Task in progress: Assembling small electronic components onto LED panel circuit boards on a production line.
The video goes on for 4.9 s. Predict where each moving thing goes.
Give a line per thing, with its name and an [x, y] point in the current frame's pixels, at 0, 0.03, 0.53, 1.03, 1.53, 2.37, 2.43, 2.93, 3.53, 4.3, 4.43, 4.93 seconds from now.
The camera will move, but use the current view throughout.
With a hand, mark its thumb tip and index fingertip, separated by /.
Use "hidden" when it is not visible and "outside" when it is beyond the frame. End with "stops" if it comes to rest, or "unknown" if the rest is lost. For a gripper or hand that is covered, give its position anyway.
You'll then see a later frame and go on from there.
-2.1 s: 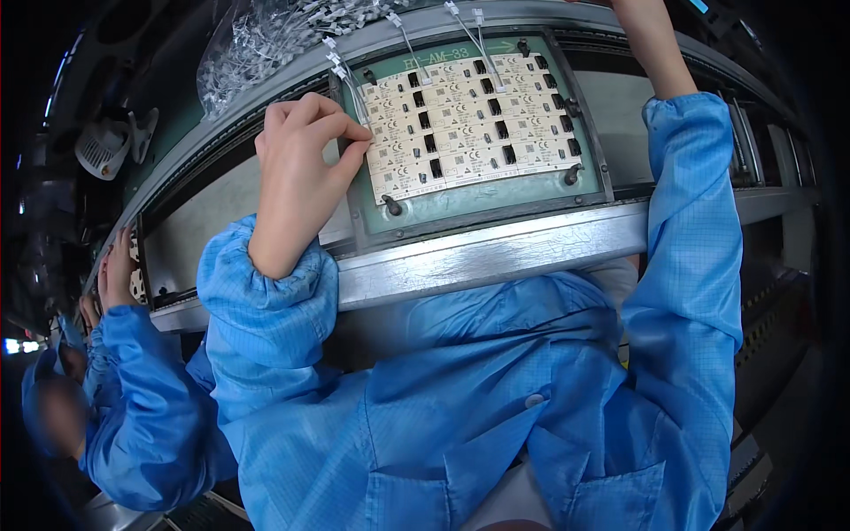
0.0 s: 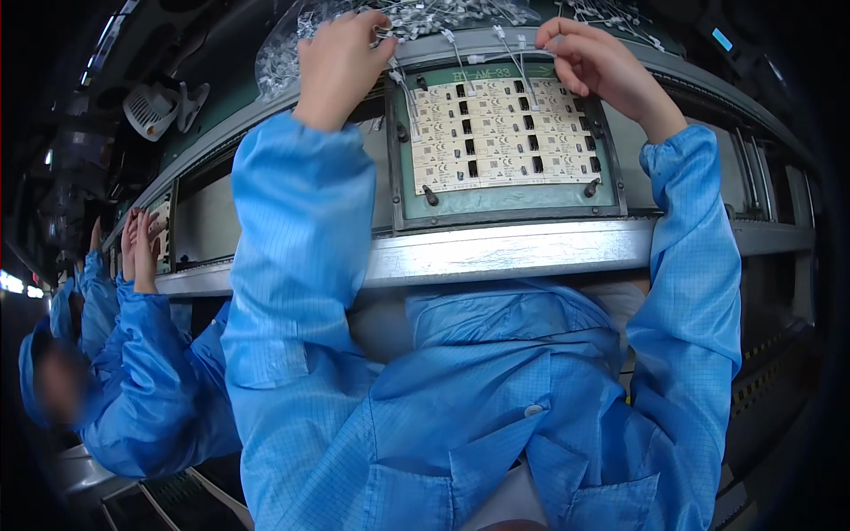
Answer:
white wire with connector: [511, 56] [515, 56] [512, 59] [474, 62] [475, 76] stops
left hand: [396, 48]/[392, 40] [387, 39]/[381, 30] [388, 17]/[387, 15] [396, 14]/[397, 8] [376, 22]/[376, 15] [389, 35]/[396, 24] [389, 42]/[392, 26] [413, 139]/[416, 130] [409, 165]/[410, 156] [414, 176]/[421, 164] [415, 190]/[424, 170] outside
right hand: [572, 46]/[560, 54] [555, 44]/[542, 53] [549, 58]/[541, 55] [505, 81]/[502, 69] [505, 108]/[506, 101] [511, 113]/[500, 107] [518, 100]/[505, 94] [571, 5]/[567, 3] outside outside outside [567, 21]/[556, 10]

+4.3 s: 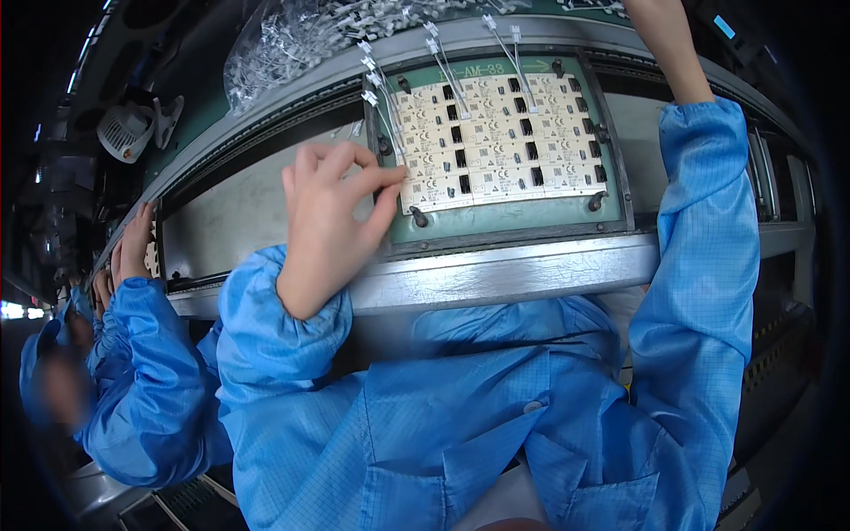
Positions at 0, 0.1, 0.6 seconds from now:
left hand: [390, 194]/[396, 180] [392, 209]/[400, 187] outside
right hand: outside outside [548, 6]/outside

